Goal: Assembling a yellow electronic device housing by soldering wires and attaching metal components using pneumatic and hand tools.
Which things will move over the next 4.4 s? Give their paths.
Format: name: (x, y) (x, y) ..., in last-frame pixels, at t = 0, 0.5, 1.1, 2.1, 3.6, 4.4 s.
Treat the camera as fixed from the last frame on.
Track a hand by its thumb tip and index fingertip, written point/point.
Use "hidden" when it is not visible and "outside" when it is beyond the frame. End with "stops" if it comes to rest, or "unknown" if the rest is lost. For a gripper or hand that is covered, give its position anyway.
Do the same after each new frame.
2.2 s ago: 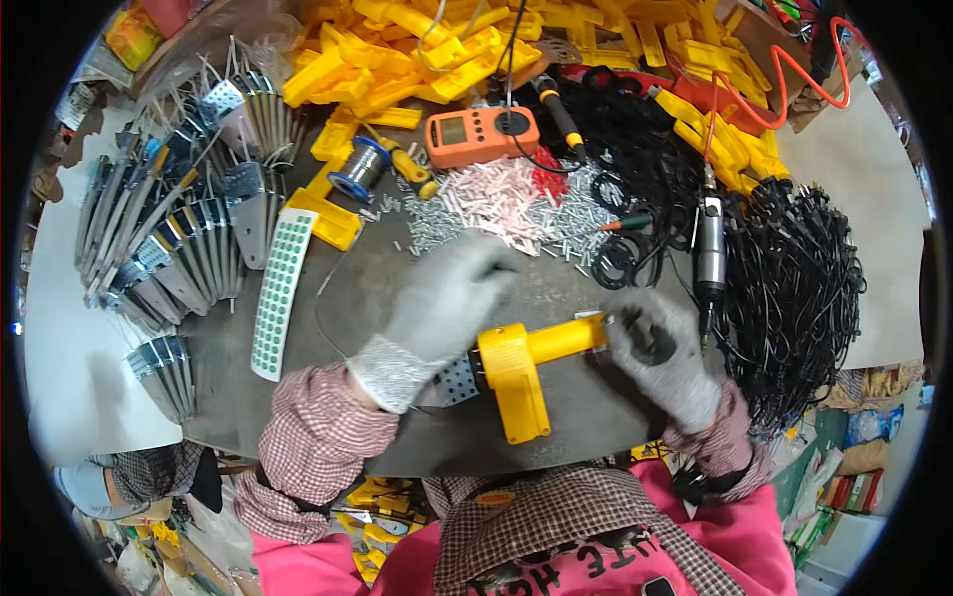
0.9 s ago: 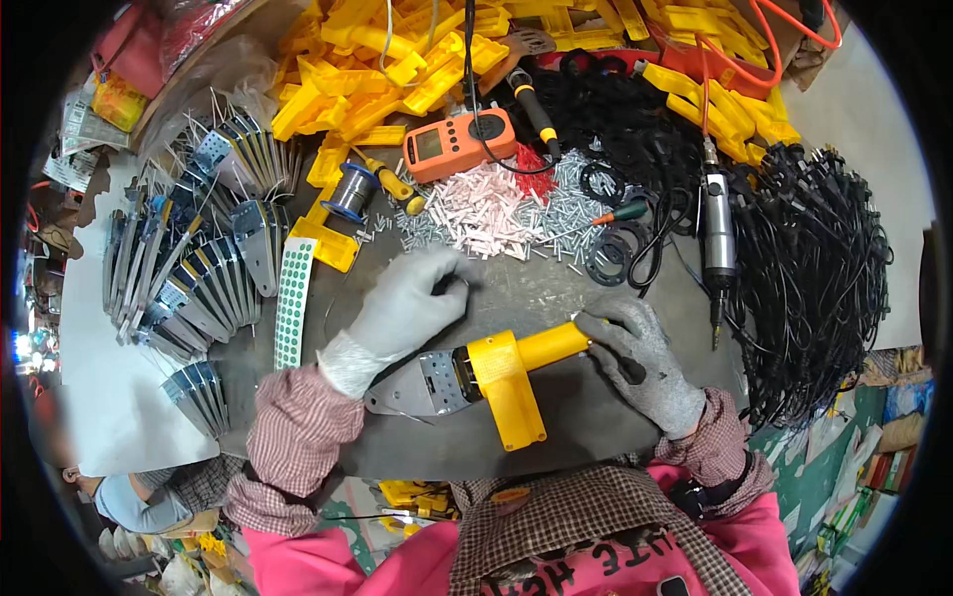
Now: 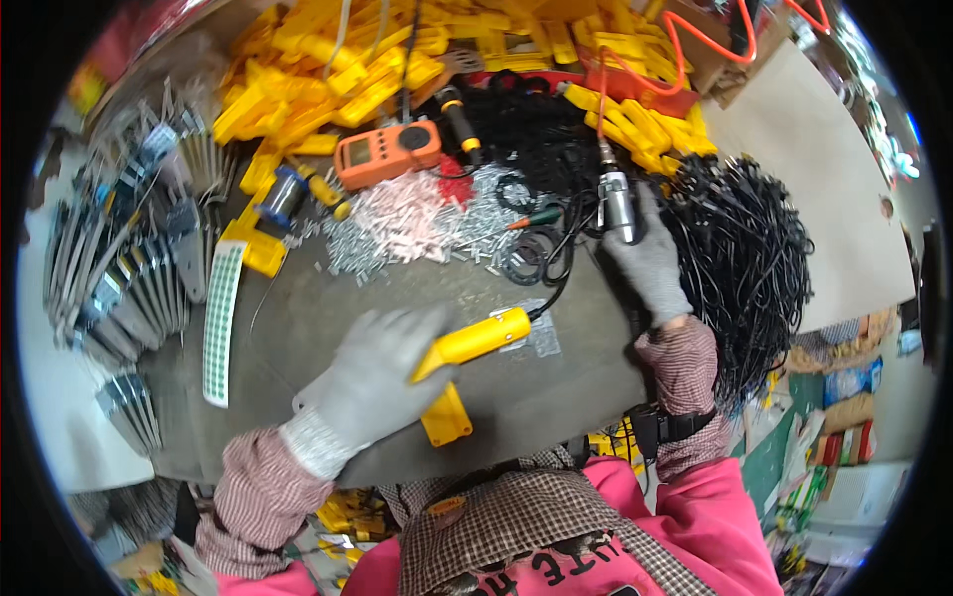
yellow device with metal plate and cord: (424, 365) (433, 364) (434, 367) (452, 347) (432, 369) (447, 398)
silver pneumatic screwdriver: (618, 206) (637, 276) (604, 280) (636, 479) (459, 294) (620, 145)
left hand: (439, 370)/(444, 315) (508, 351)/(502, 316) (502, 352)/(497, 319) (521, 345)/(503, 320) (434, 375)/(433, 321) (526, 378)/(488, 349)
right hand: (616, 232)/(646, 184) (681, 287)/(635, 220) (618, 305)/(566, 232) (578, 582)/(536, 535) (365, 343)/(352, 298) (589, 144)/(611, 114)

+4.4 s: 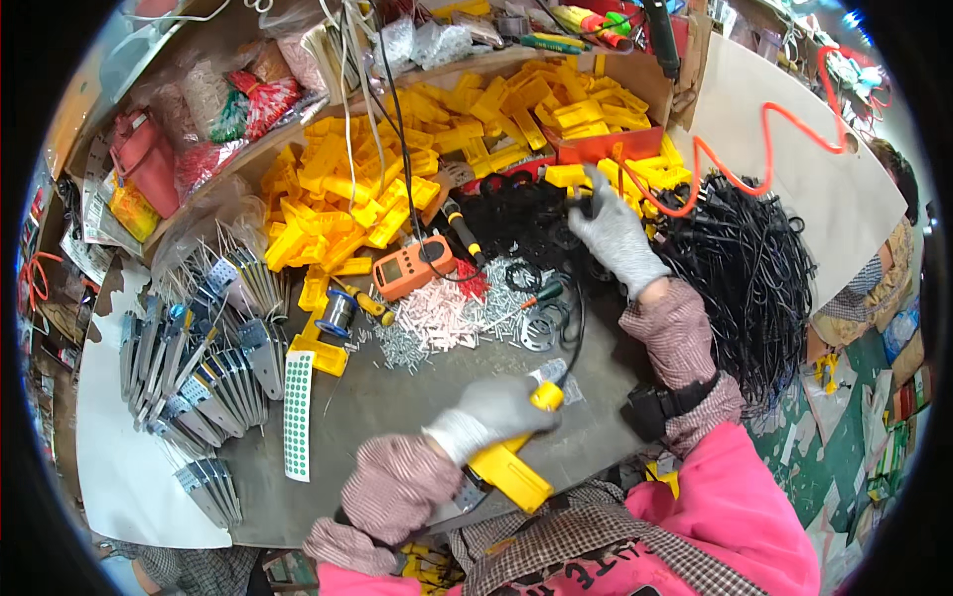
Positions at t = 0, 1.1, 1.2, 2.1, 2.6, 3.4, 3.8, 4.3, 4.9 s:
yellow device with metal plate and cord: (499, 451) (461, 449) (458, 450) (463, 465) (473, 450) (475, 427) (475, 437) stops
silver pneumatic screwdriver: (593, 206) (634, 314) (634, 314) (634, 314) (634, 314) (611, 319) (583, 352) (575, 354) (568, 338)
left hand: (559, 421)/(527, 405) (464, 339)/(461, 331) (452, 331)/(451, 325) (484, 427)/(490, 429) (499, 459)/(488, 421) (496, 430)/(478, 406) (486, 438)/(478, 411) (508, 443)/(478, 408) (474, 420)/(473, 410)
right hand: (568, 214)/(579, 181) (517, 345)/(503, 331) (530, 379)/(523, 367) (526, 449)/(515, 439) (516, 455)/(505, 441) (615, 333)/(607, 304) (595, 331)/(570, 325) (575, 354)/(558, 339) (570, 335)/(567, 305)

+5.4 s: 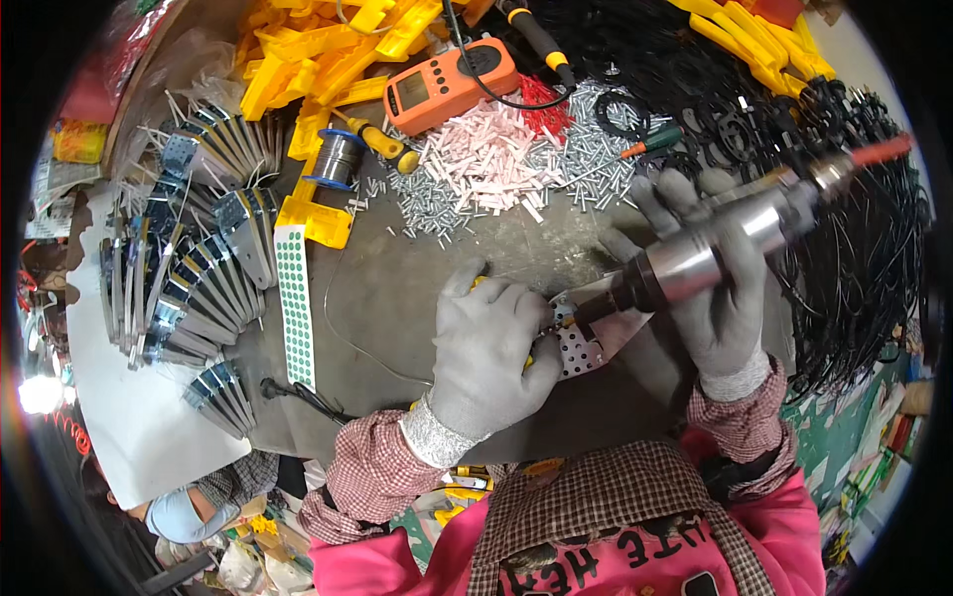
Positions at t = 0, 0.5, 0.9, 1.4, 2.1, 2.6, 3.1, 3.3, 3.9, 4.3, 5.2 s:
yellow device with metal plate and cord: (536, 346) (535, 359) (488, 366) (499, 359) (499, 361) (499, 365) (488, 363) (563, 374) (477, 401) (394, 386) (394, 386)
silver pneumatic screwdriver: (707, 250) (685, 243) (783, 268) (674, 248) (665, 247) (682, 278) (708, 254) (775, 223) stops
sheet of green dot stickers: (295, 308) (295, 308) (295, 308) (295, 308) (295, 308) (295, 308) (295, 308) (295, 308) (295, 308) (295, 308) (349, 296)
left hand: (538, 341)/(540, 316) (561, 363)/(560, 290) (460, 438)/(455, 417) (468, 401)/(433, 372) (467, 400)/(434, 376) (464, 399)/(433, 374) (458, 399)/(431, 373) (524, 419)/(524, 395) (456, 402)/(469, 381) (347, 309)/(324, 290) (349, 261)/(294, 235)
right hand: (699, 271)/(703, 195) (685, 232)/(672, 170) (827, 283)/(816, 194) (703, 234)/(682, 182) (690, 261)/(683, 191) (701, 264)/(679, 213) (695, 265)/(694, 208) (823, 180)/(836, 131) (176, 410)/(161, 404) (419, 47)/(423, 48) (351, 236)/(333, 212)

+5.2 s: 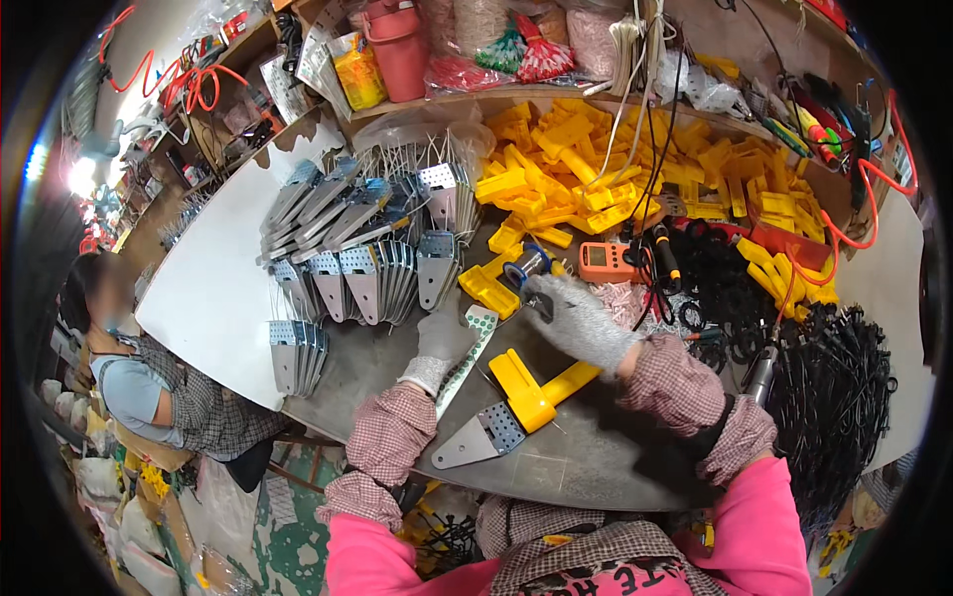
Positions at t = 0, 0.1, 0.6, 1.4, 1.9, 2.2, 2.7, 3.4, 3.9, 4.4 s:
yellow device with metal plate and cord: (529, 405) (529, 405) (529, 405) (529, 405) (536, 384) (561, 344) outside hidden hidden hidden
perforated metal heating plate: (436, 268) (436, 268) (436, 268) (436, 268) (436, 268) (436, 268) (436, 268) (447, 274) (585, 346) (639, 420)
left hand: (478, 335)/(448, 293) (485, 340)/(455, 285) (470, 320)/(474, 305) (465, 343)/(459, 306) (557, 433)/(561, 385) (602, 356)/(599, 347) outside (486, 313)/(481, 315) (546, 297)/(547, 285) (611, 458)/(609, 394)
right hand: (532, 312)/(530, 293) (516, 324)/(522, 306) (490, 318)/(497, 300) (531, 320)/(536, 312) (638, 257)/(630, 252) (655, 244)/(654, 231) (579, 547)/(570, 500) (571, 497)/(559, 493) (561, 510)/(541, 496) (691, 325)/(698, 313)

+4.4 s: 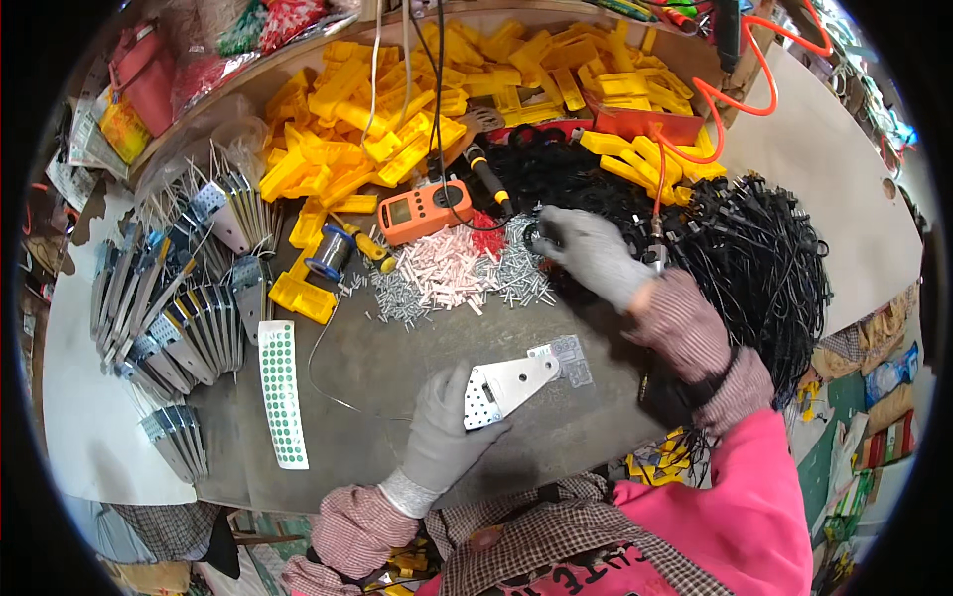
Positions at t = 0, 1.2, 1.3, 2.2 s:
black plastic ring: (542, 238) (411, 436) (410, 437) (462, 412)
left hand: (502, 428)/(467, 363) (417, 456)/(402, 394) (418, 457)/(401, 394) (477, 433)/(452, 365)
right hand: (541, 250)/(545, 233) (476, 418)/(444, 393) (478, 416)/(448, 395) (590, 137)/(601, 129)

